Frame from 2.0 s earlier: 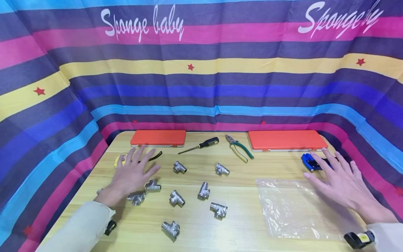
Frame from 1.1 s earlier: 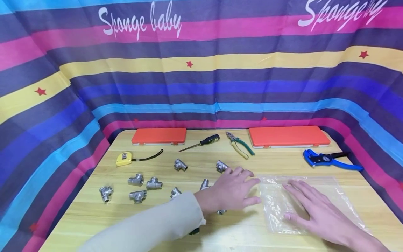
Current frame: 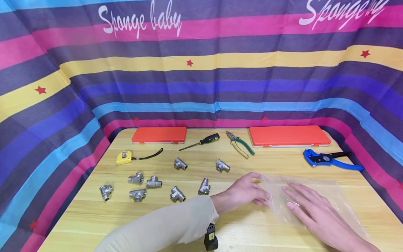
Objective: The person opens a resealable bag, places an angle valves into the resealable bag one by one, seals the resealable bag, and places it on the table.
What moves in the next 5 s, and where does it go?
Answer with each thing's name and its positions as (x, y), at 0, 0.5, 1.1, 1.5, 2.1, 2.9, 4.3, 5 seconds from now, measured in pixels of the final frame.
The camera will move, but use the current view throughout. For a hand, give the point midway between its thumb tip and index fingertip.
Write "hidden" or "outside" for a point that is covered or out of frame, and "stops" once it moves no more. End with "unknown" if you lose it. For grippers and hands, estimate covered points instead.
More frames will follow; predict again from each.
clear resealable plastic bag: (310, 203) (310, 199) (310, 199) (310, 200) (306, 203) (305, 206) (291, 186) (298, 191)
left hand: (268, 188) (275, 202) (277, 205) (276, 206) (266, 200) (264, 203) (262, 205) (270, 194)
right hand: (287, 198) (279, 194) (278, 198) (275, 198) (281, 201) (282, 195) (289, 189) (278, 195)

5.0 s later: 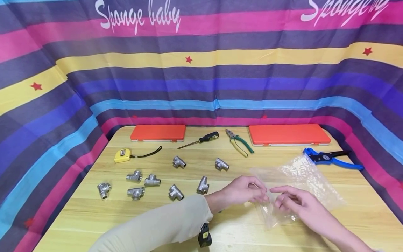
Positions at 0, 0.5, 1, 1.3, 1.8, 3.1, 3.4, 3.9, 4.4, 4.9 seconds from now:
clear resealable plastic bag: (297, 190) (295, 195) (294, 199) (293, 198) (294, 198) (291, 198) (290, 197) (288, 197) stops
silver angle valve: (222, 165) (222, 165) (222, 165) (222, 165) (222, 165) (222, 165) (222, 166) (227, 169) (260, 194) (265, 195)
left hand: (269, 194) (273, 196) (266, 198) (270, 191) (273, 185) (222, 158) (218, 164) (224, 169) (255, 192) (260, 195)
right hand: (277, 194) (293, 198) (301, 195) (307, 200) (297, 193) (292, 188) (292, 187) (290, 186) (284, 185) (280, 185)

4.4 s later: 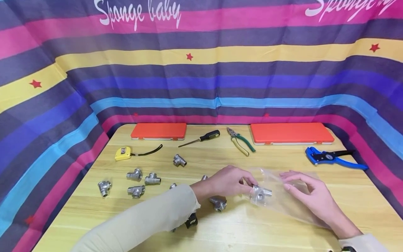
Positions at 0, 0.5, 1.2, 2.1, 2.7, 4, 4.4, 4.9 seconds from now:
silver angle valve: (261, 194) (266, 195) (277, 196) (277, 196) (277, 196) hidden hidden hidden
silver angle valve: (205, 178) (205, 178) (201, 184) (213, 180) (256, 190) (275, 196) (275, 196) hidden
silver angle valve: (219, 203) (219, 203) (219, 203) (219, 203) (219, 203) (218, 204) (239, 193) (267, 198)
left hand: (256, 192) (261, 195) (207, 178) (208, 185) (254, 196) (211, 203) (231, 194) (258, 198)

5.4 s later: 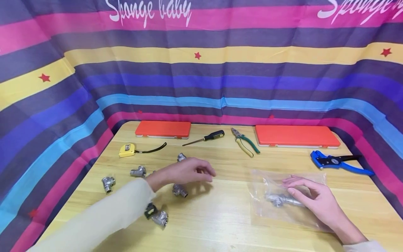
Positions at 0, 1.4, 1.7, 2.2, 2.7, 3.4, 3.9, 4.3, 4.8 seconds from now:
silver angle valve: (180, 190) (206, 187) (244, 190) (274, 204) (279, 208) stops
silver angle valve: (161, 218) (161, 218) (161, 218) (161, 218) (161, 218) (161, 218) (156, 220) (179, 195) (246, 196)
left hand: (213, 182) (201, 189) (237, 192) (267, 202) (220, 185) (159, 207) (152, 220) (174, 199) (239, 200)

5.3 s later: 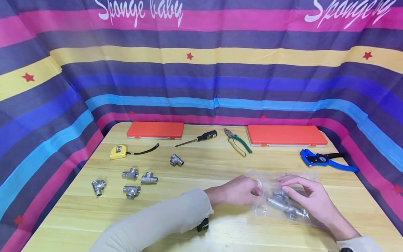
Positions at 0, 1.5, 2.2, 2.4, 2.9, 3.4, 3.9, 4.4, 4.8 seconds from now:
silver angle valve: (176, 160) (175, 160) (254, 198) (268, 205) (280, 210) stops
silver angle valve: (149, 178) (149, 178) (149, 178) (149, 178) (149, 178) (149, 178) (155, 176) (192, 179) (250, 194)
left hand: (263, 203) (170, 161) (248, 198) (263, 204) (231, 187) (147, 173) (150, 179) (186, 183) (243, 198)

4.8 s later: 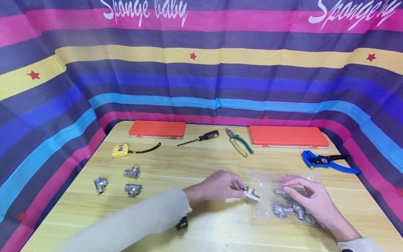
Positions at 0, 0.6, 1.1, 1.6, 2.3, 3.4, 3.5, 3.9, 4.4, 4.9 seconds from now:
silver angle valve: (251, 194) (275, 196) (275, 196) (275, 196) (275, 196) hidden hidden hidden hidden hidden
silver angle valve: (133, 173) (133, 173) (133, 173) (133, 172) (167, 172) (272, 204) stops
silver angle valve: (133, 190) (133, 190) (133, 190) (133, 190) (133, 190) (133, 190) (133, 190) (133, 190) (134, 189) (155, 183)
left hand: (244, 198) (246, 195) (156, 165) (125, 176) (158, 176) (255, 198) (242, 193) (167, 177) (126, 188) (148, 183)

